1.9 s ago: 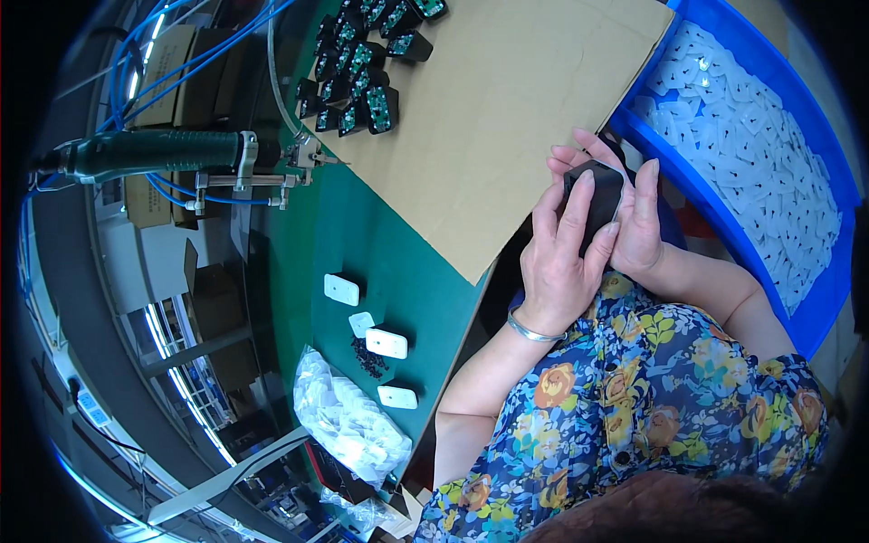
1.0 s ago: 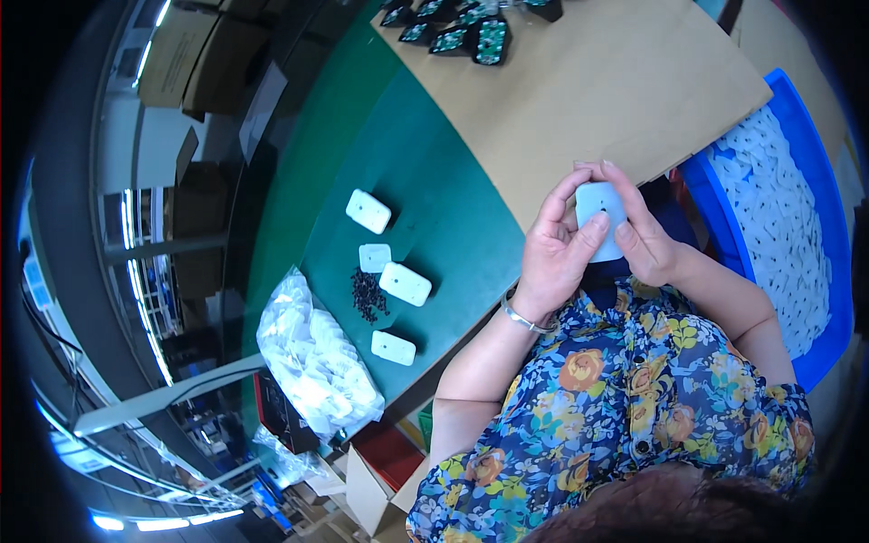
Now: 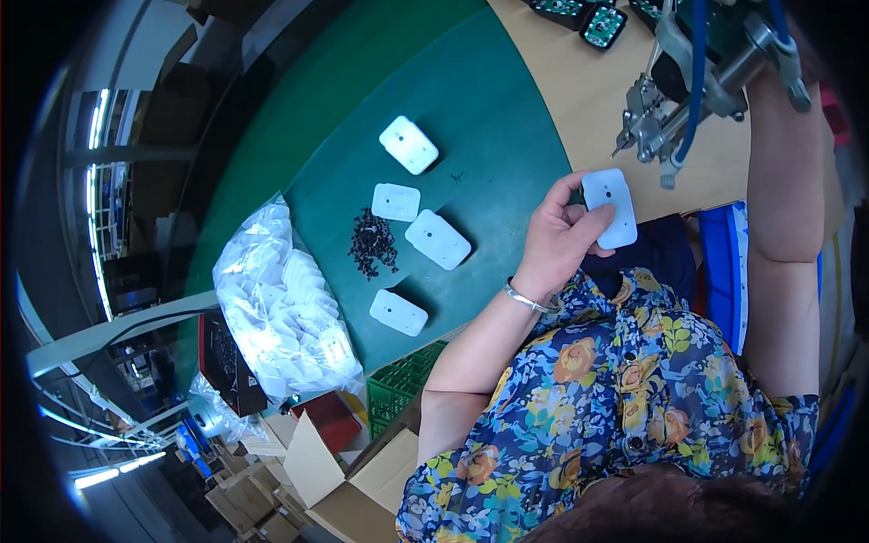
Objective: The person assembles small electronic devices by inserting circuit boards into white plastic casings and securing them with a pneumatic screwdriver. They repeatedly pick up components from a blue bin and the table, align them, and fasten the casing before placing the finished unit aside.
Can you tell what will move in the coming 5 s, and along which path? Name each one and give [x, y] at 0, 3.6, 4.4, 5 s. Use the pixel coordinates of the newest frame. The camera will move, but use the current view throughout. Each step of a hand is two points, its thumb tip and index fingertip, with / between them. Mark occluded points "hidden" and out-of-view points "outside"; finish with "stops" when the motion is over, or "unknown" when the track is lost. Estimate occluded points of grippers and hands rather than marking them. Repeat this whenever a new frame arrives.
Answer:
black device with white cover: [610, 208] [528, 223] [553, 175] [553, 175]
black casing with circuit board: [603, 26] [603, 26] [610, 31] [693, 252]
left hand: [606, 209]/[595, 178] [517, 232]/[490, 196] [588, 242]/[587, 203] [708, 227]/[702, 230]

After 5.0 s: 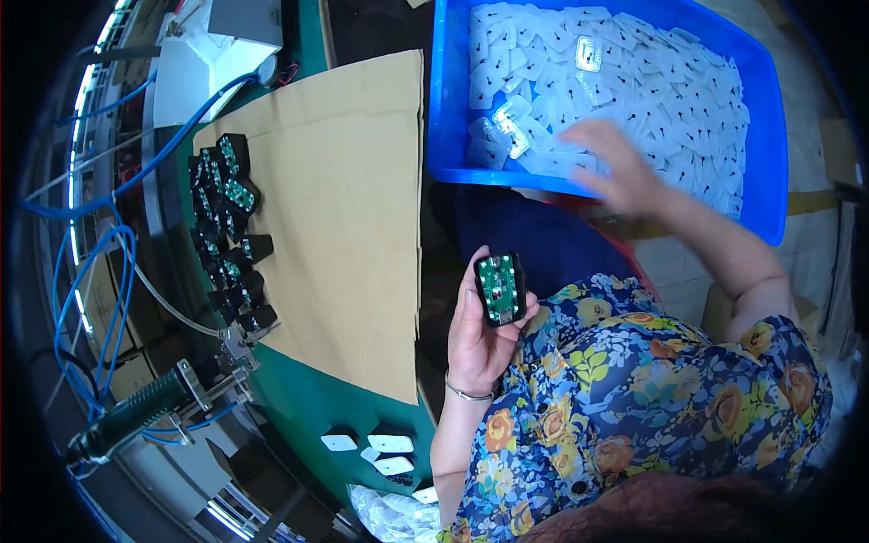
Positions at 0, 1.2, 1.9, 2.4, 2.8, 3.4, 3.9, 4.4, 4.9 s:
green pneumatic screwdriver: [143, 407] [143, 407] [143, 407] [143, 407] [143, 407] [185, 473] [238, 530] [243, 512] [246, 489]
black casing with circuit board: [500, 288] [519, 305] [473, 274] [473, 277] [451, 312] [439, 330] [451, 314] [442, 314] [437, 323]
white plastic cover: hidden [523, 261] [456, 264] [442, 303] [432, 331] [419, 355] [437, 337] [429, 337] [421, 347]
left hand: [467, 289]/[488, 251] [467, 328]/[493, 268] [478, 304]/[408, 293] [490, 311]/[410, 296] [429, 353]/[386, 319] [403, 366]/[377, 344] [420, 350]/[402, 328] [411, 348]/[395, 328] [402, 359]/[388, 338]
right hand: [585, 184]/[567, 136] [552, 276]/[498, 230] [468, 207]/[407, 254] [475, 220]/[411, 250] [433, 336]/[394, 299] [109, 374]/[98, 340] [145, 480]/[134, 464] [170, 462]/[155, 443] [179, 445]/[164, 428]

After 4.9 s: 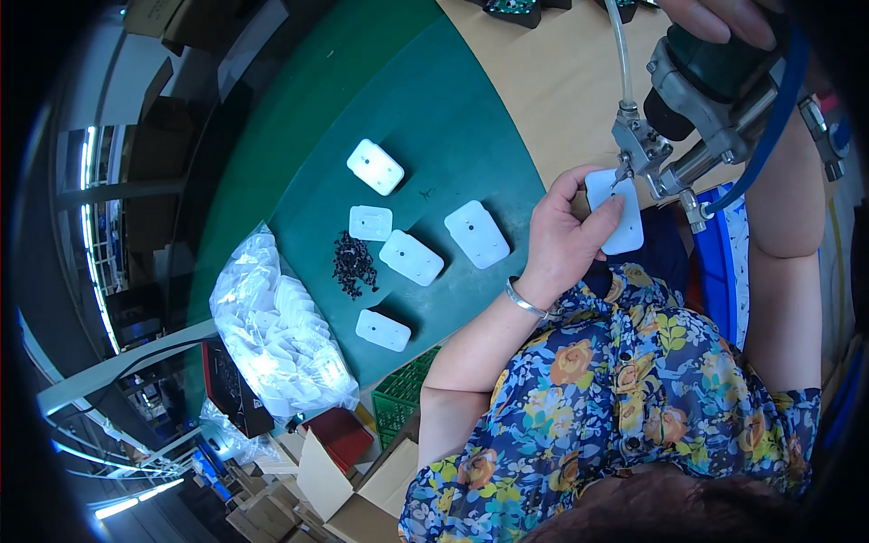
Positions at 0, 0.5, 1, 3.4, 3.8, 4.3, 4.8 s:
green pneumatic screwdriver: [709, 75] [718, 50] [716, 64] hidden hidden hidden hidden
black casing with circuit board: [597, 210] [573, 211] [580, 194] hidden hidden hidden hidden
white plastic cover: [614, 210] [583, 210] [594, 189] [463, 150] [470, 136] stops
black casing with circuit board: [689, 14] [689, 14] [689, 14] [689, 14] [689, 14] outside [746, 201]
left hand: [618, 200]/[606, 175] [588, 205]/[567, 172] [590, 185]/[586, 165] [452, 152]/[436, 124] [433, 167]/[400, 137] [529, 227]/[514, 187] [713, 192]/[705, 176]

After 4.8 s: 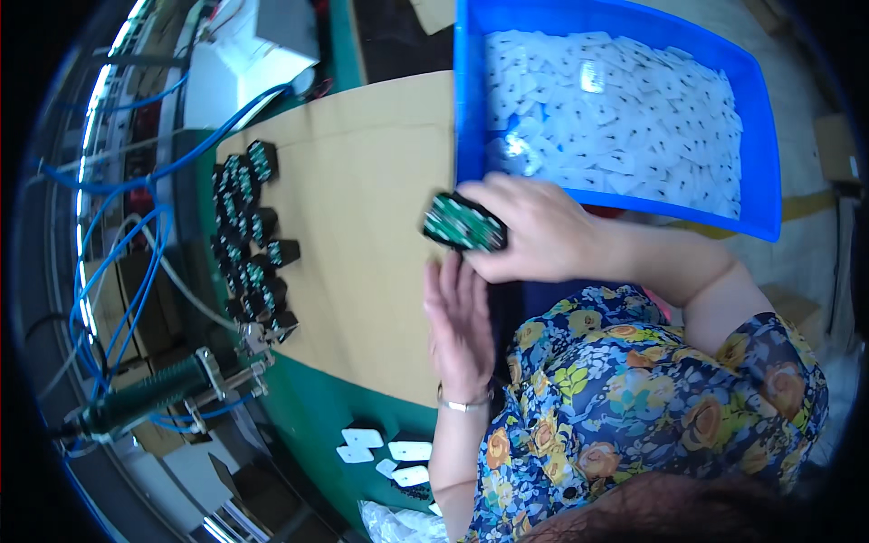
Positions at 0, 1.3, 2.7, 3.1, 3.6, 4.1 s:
black casing with circuit board: [464, 224] [512, 295] [443, 310] [448, 308] [462, 305] [430, 354]
white plastic cover: hidden hidden [435, 290] [441, 292] [437, 324] [434, 353]
left hand: [426, 305]/[433, 265] [482, 286]/[499, 253] [453, 317]/[399, 309] [466, 318]/[404, 312] [491, 318]/[413, 303] [449, 374]/[393, 338]
right hand: [471, 254]/[455, 198] [654, 194]/[635, 148] [468, 248]/[403, 271] [478, 274]/[406, 273] [491, 297]/[422, 271] [439, 350]/[394, 307]

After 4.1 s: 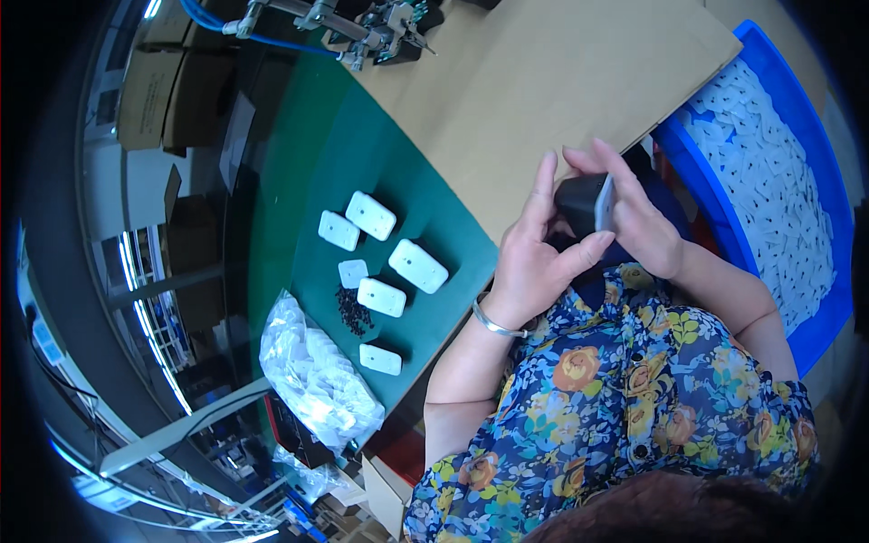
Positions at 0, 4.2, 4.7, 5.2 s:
green pneumatic screwdriver: [339, 16] hidden hidden outside
black casing with circuit board: [580, 205] [585, 185] [581, 177] hidden
white plastic cover: [606, 206] [607, 174] [608, 165] [318, 250]
left hand: [605, 235]/[567, 162] [585, 174]/[590, 150] [592, 176]/[580, 145] [316, 252]/[307, 243]

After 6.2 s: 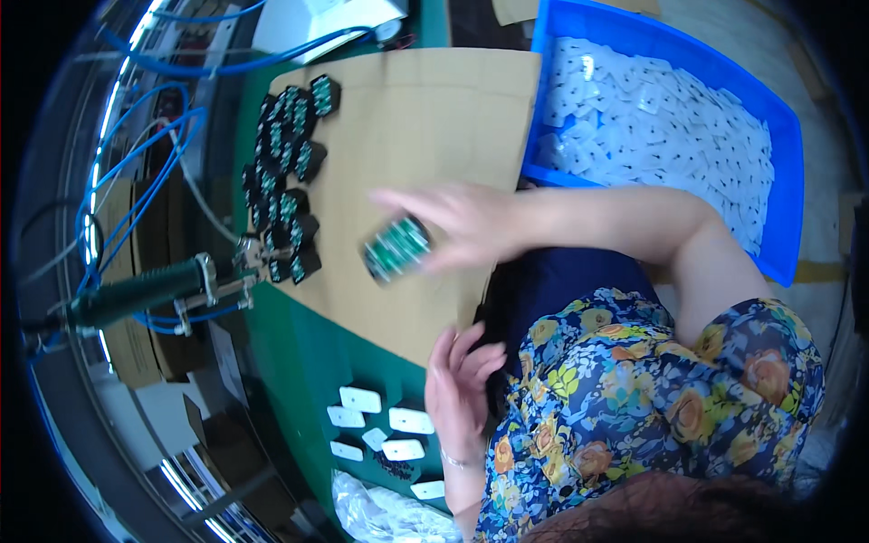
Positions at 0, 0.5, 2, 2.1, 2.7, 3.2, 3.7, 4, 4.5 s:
black casing with circuit board: [396, 248] [543, 312] [551, 324] [552, 323] [553, 323] [556, 320] [549, 312] [536, 315] [486, 284]
white plastic cover: hidden hidden hidden hidden hidden hidden [571, 261] [540, 256] [522, 258]
left hand: [430, 366]/[456, 330] [523, 284]/[553, 274] [531, 299]/[552, 287] [533, 298]/[554, 287] [534, 299]/[555, 287] [537, 298]/[556, 285] [521, 294]/[556, 274] [504, 303]/[537, 277] [508, 301]/[457, 269]
right hand: [428, 270]/[382, 195] [640, 167]/[643, 134] [698, 106]/[715, 102] [699, 106]/[716, 102] [697, 112]/[708, 99] [699, 116]/[707, 98] [603, 264]/[582, 232] [569, 235]/[538, 216] [542, 198]/[483, 229]

